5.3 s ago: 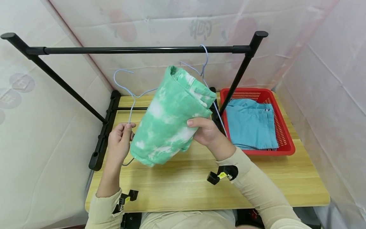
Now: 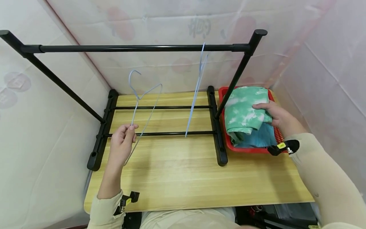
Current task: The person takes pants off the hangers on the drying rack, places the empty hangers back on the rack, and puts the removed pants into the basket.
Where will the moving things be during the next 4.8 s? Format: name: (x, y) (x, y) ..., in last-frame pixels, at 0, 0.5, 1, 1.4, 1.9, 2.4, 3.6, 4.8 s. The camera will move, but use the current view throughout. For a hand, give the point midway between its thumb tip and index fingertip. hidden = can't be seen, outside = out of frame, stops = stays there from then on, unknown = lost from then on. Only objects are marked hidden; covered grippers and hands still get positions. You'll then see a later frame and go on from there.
green and white tie-dye pants: hidden (259, 104) (256, 111) (255, 116) (256, 117) (253, 117) (251, 118) (256, 119)

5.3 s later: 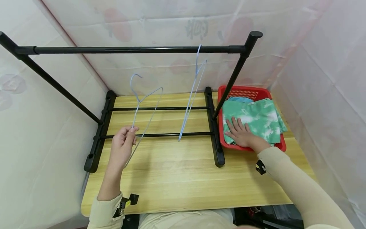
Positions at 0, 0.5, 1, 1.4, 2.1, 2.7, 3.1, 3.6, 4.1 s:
right hand: (230, 126) (229, 127) (228, 120) (230, 116) (240, 119) (240, 124) (241, 128) (242, 128) (246, 126)

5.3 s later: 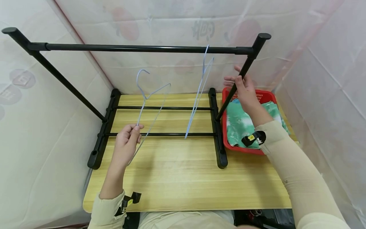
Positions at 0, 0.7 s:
light blue wire hanger: (149, 111) (148, 99)
left hand: (141, 128) (138, 119)

